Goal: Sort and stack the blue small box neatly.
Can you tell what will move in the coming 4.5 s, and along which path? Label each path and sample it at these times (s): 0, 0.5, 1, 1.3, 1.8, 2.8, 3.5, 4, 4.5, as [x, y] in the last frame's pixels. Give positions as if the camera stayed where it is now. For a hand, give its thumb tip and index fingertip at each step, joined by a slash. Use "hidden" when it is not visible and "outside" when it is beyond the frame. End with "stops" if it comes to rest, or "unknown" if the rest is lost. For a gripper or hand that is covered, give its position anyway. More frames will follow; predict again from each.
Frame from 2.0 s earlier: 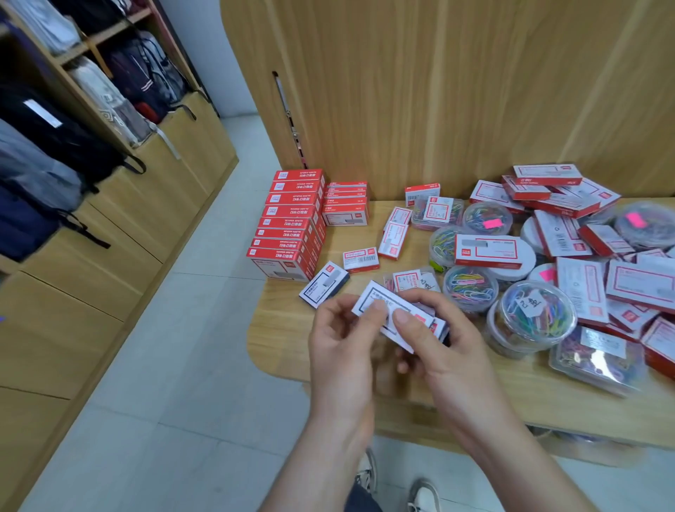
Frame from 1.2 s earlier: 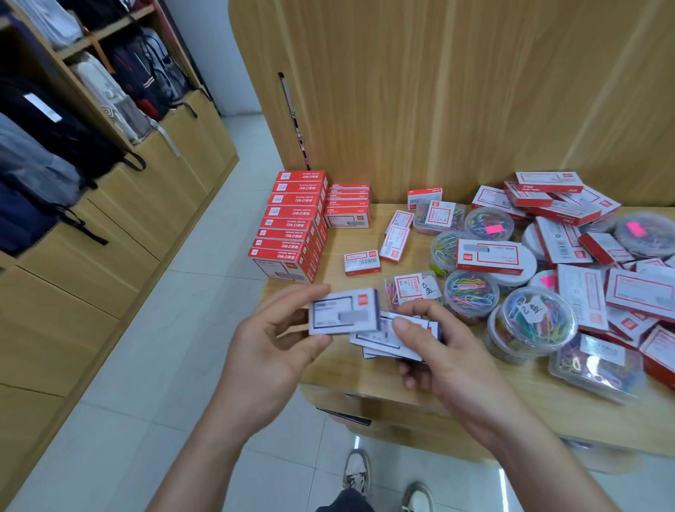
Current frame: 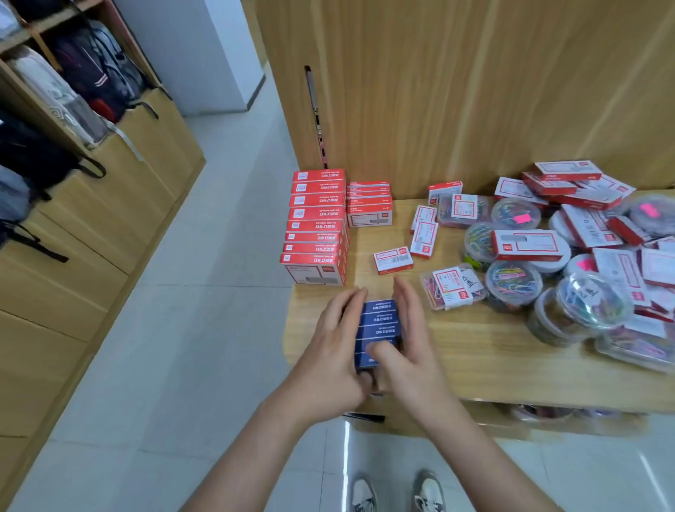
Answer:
stack of small blue boxes: [378, 331] [368, 335] [405, 307] [480, 155] [424, 171] [413, 199] [415, 194] [416, 202] [415, 187]
small red and white box: [424, 216] [424, 216] [424, 216] [426, 218] hidden hidden [428, 254] stops
left hand: [376, 373]/[365, 289] [375, 367]/[351, 283] [394, 353]/[367, 264] [439, 234]/[435, 202] [457, 239]/[443, 217] [460, 268]/[468, 231] [410, 237]/[417, 203] [398, 239]/[407, 211] [400, 225]/[403, 192]
right hand: [370, 350]/[386, 279] [374, 372]/[374, 292] [407, 351]/[401, 273] [474, 204]/[477, 139] [423, 206]/[421, 149] [419, 223]/[416, 175] [422, 221]/[425, 181] [441, 194]/[428, 194] [414, 199]/[411, 188]

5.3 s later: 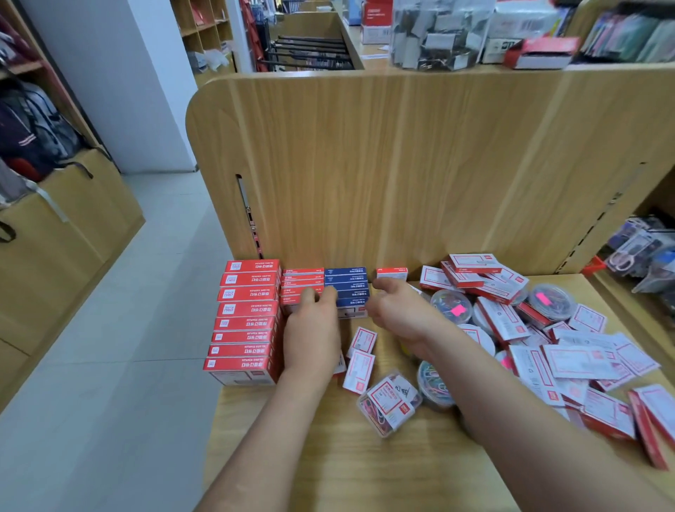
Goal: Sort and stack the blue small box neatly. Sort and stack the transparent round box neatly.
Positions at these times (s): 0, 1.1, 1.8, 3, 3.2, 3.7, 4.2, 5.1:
small red and white box: [340, 364] [321, 414] [279, 453] [281, 430] [310, 428] hidden hidden hidden
small red and white box: [359, 372] [359, 372] [340, 377] [344, 401] [343, 412] [382, 373] [402, 346] [372, 359]
small red and white box: [363, 341] [363, 341] [363, 341] [363, 341] [363, 341] [362, 345] [340, 346] [339, 335]
left hand: [327, 313]/[331, 296] [345, 443]/[332, 382] [313, 454]/[289, 390] [295, 434]/[294, 379] [313, 420]/[340, 369] [349, 348]/[361, 338] [346, 361]/[352, 331] [333, 341]/[343, 304]
right hand: [367, 307]/[369, 284] [380, 458]/[380, 388] [342, 406]/[330, 370] [348, 403]/[348, 385] [344, 404]/[334, 388] [389, 366]/[393, 346] [418, 340]/[410, 330] [384, 352]/[381, 338]

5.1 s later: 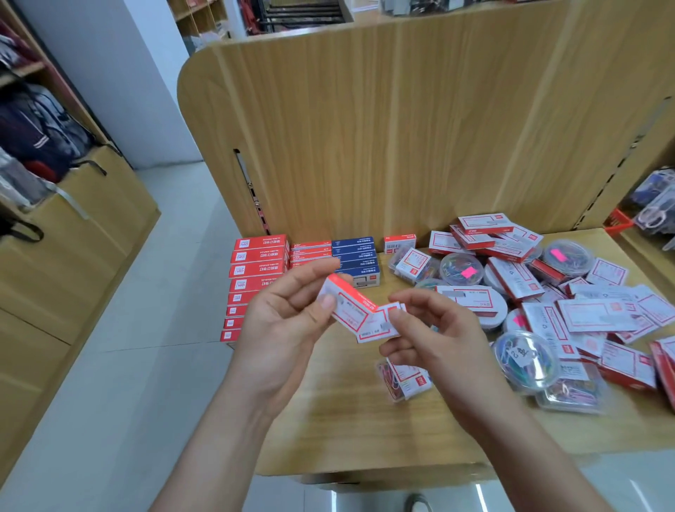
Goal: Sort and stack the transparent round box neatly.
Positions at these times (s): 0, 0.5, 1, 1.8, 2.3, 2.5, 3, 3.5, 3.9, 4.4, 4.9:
small red and white box: [381, 323] [391, 323] [382, 319] [591, 253] [574, 248] [575, 247] [563, 237] [568, 249] [570, 247] [597, 244] [583, 250]
small red and white box: [347, 302] [373, 320] hidden hidden hidden hidden hidden hidden hidden hidden hidden
small red and white box: [400, 243] [400, 243] [400, 243] [411, 239] [438, 238] [451, 237] [492, 236] [498, 242] [516, 221] [520, 253] [510, 260]
left hand: [336, 302]/[344, 265] [377, 311]/[377, 282] [389, 336]/[399, 281] [421, 231]/[425, 226] [383, 259]/[405, 240] [388, 257]/[403, 250] [526, 247]/[522, 223] [536, 215]/[526, 204] [550, 230]/[562, 201] [561, 277]/[560, 217] [562, 285]/[580, 211]
right hand: [390, 312]/[386, 299] [388, 310]/[378, 303] [376, 304]/[391, 278] [562, 225]/[572, 221] [560, 237]/[544, 221] [559, 238]/[543, 223] [552, 219]/[523, 206] [559, 231]/[503, 221] [562, 224]/[518, 217] [567, 228]/[549, 215] [567, 237]/[513, 223]

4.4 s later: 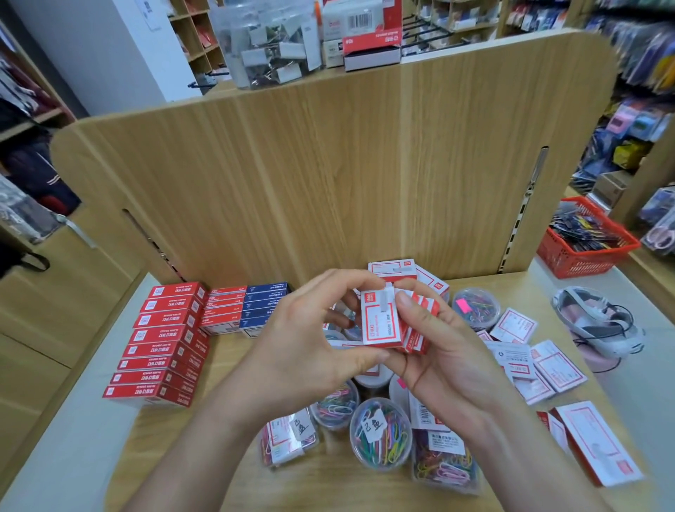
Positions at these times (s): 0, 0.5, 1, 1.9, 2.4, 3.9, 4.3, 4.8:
small red and white box: [409, 322] [399, 326] [386, 335] [258, 368] [205, 399] [234, 411] stops
red and white staple box: hidden hidden hidden hidden hidden [210, 414] [218, 408] [248, 356]
left hand: [388, 352]/[388, 288] [389, 361]/[411, 281] [403, 384]/[426, 291] [287, 416]/[271, 324] [219, 432]/[210, 418] [225, 483]/[223, 343] [219, 464]/[234, 342] [243, 425]/[237, 364]
right hand: [394, 300]/[387, 282] [388, 311]/[366, 286] [367, 316]/[349, 292] [226, 361]/[227, 326] [195, 393]/[223, 333] [204, 395]/[217, 370] [221, 375]/[219, 362] [259, 348]/[264, 341]

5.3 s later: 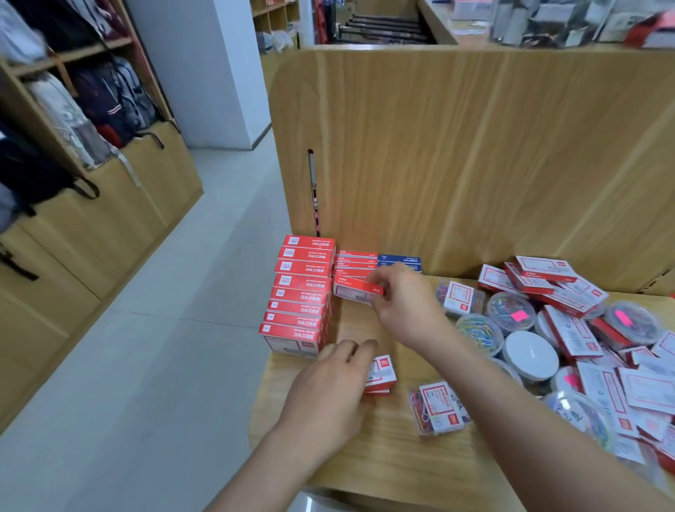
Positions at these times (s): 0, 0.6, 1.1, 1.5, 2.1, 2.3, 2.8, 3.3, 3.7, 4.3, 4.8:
stack of small blue boxes: [401, 263] [401, 263] [396, 280] [395, 280] [404, 277] stops
small red and white box: [379, 375] [379, 375] [379, 375] [379, 375] [383, 377] [378, 373] [368, 384] [421, 318] [462, 277] [439, 279] [436, 274]
red and white staple box: [358, 290] [369, 297] [371, 294] [369, 295] [353, 293] stops
clear rectangular clip box: [460, 299] [460, 299] [460, 299] [460, 299] [442, 300] [437, 300] [390, 344] [405, 357] stops
left hand: [368, 392]/[379, 334] [351, 287]/[355, 275] [354, 282]/[361, 270] [355, 282]/[364, 264] [382, 399]/[383, 347] [352, 380]/[372, 350] [363, 393]/[370, 364] [393, 324]/[431, 249] [435, 297]/[443, 235] [398, 289]/[414, 251] [399, 290]/[415, 252]
right hand: [373, 295]/[367, 281] [369, 300]/[373, 288] [419, 297]/[410, 258] [411, 296]/[406, 262] [437, 301]/[433, 268] [442, 292]/[439, 272] [385, 359]/[364, 313] [401, 334]/[392, 307] [464, 297]/[464, 281] [437, 284]/[440, 266] [439, 279]/[441, 251]

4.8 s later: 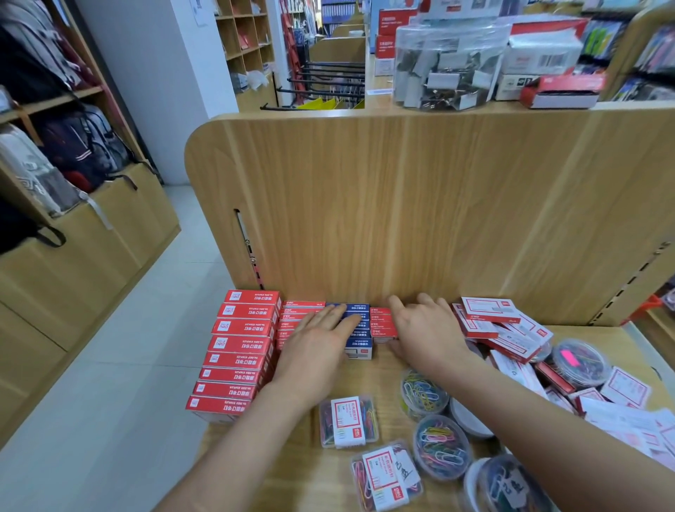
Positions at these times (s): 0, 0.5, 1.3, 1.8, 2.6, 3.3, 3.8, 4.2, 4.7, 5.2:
small red and white box: [383, 323] [387, 324] [401, 322] stops
flat red and white box: [490, 309] [490, 309] [490, 309] [489, 310] [469, 316] [509, 315] [523, 319] [491, 305] [541, 318] [588, 341]
flat red and white box: hidden hidden [515, 321] [515, 321] [508, 329] [551, 315] [543, 343] [545, 329] [564, 347] [581, 349]
flat red and white box: [447, 321] [447, 321] [447, 321] [447, 321] [447, 321] [447, 321] [447, 321] [447, 321] [447, 321] [469, 319]
left hand: [347, 341]/[361, 300] [382, 348]/[384, 309] [414, 320]/[411, 302] [507, 343]/[485, 298] [467, 320]/[469, 303] [509, 318]/[500, 305] [521, 318]/[520, 317] [505, 312]/[497, 301] [573, 336]/[531, 321] [495, 324]/[471, 296]
right hand: [389, 327]/[389, 296] [390, 330]/[391, 299] [530, 298]/[524, 290] [505, 322]/[499, 306] [512, 335]/[491, 302] [562, 306]/[585, 317] [559, 339]/[548, 318] [565, 336]/[559, 308] [579, 320]/[555, 308] [597, 330]/[580, 314]

